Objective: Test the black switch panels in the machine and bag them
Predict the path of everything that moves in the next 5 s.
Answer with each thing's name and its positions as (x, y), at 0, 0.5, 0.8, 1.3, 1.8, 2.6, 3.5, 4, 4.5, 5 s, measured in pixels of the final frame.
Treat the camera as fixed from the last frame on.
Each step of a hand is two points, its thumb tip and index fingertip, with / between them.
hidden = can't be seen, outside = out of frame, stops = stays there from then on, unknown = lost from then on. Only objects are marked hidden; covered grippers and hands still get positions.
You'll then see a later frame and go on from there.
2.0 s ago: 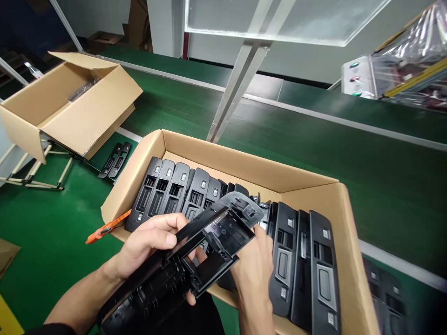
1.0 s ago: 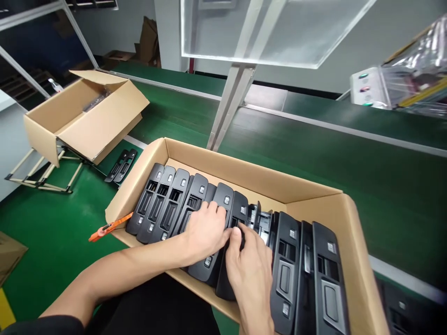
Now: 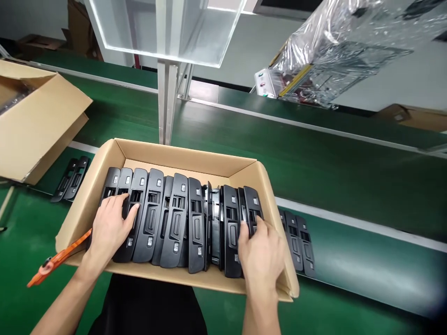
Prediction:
black switch panel: (254, 214) (270, 242) (248, 262) (227, 264) (258, 229) (246, 213) stops
black switch panel: (108, 189) (108, 189) (108, 189) (108, 189) (108, 189) (108, 189) (108, 189) (109, 182) stops
left hand: (137, 204)/(129, 194) (137, 205)/(129, 195) (137, 204)/(128, 195) (137, 202)/(129, 194) (136, 203)/(128, 194) (134, 201)/(129, 193) (118, 192)/(119, 194) stops
right hand: (242, 219)/(249, 214) (279, 231)/(272, 230) (255, 251)/(242, 252) (242, 256)/(232, 267) (261, 226)/(261, 228) (240, 216)/(246, 214) (148, 231)/(142, 218) (124, 236)/(118, 225) stops

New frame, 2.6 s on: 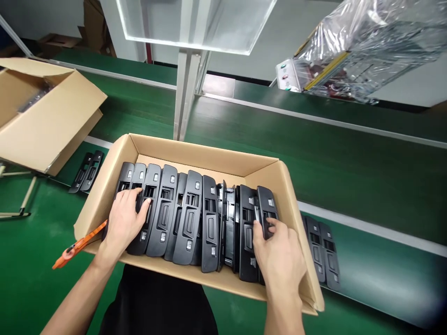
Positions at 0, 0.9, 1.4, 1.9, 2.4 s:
left hand: (149, 198)/(144, 190) (133, 188)/(134, 190) stops
right hand: (260, 221)/(267, 219) (162, 229)/(156, 215) (138, 231)/(133, 220) stops

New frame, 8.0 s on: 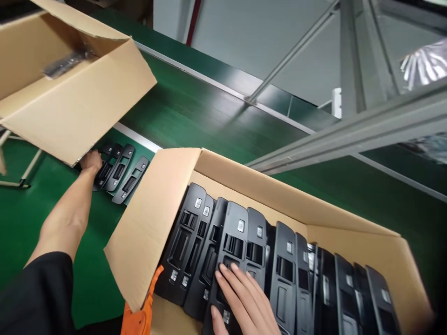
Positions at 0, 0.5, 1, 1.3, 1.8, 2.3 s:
black switch panel: (103, 163) (109, 168) (107, 206) stops
black switch panel: (256, 251) (256, 251) (256, 251) (256, 251) (256, 262) (283, 334)
left hand: (100, 156)/(100, 160) (111, 162)/(107, 158) unknown

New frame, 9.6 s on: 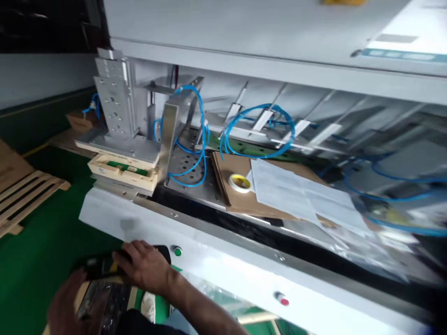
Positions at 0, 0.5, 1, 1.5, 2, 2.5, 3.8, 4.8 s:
black switch panel: (119, 263) (176, 250) (242, 262) (242, 260) (249, 261) (242, 258) (246, 265) (243, 262)
right hand: (115, 268)/(113, 245) (227, 292)/(227, 281) (237, 288)/(231, 274) (237, 290)/(232, 276) (241, 289)/(234, 276) (249, 282)/(247, 275) (236, 267)/(233, 247) (263, 270)/(259, 261)

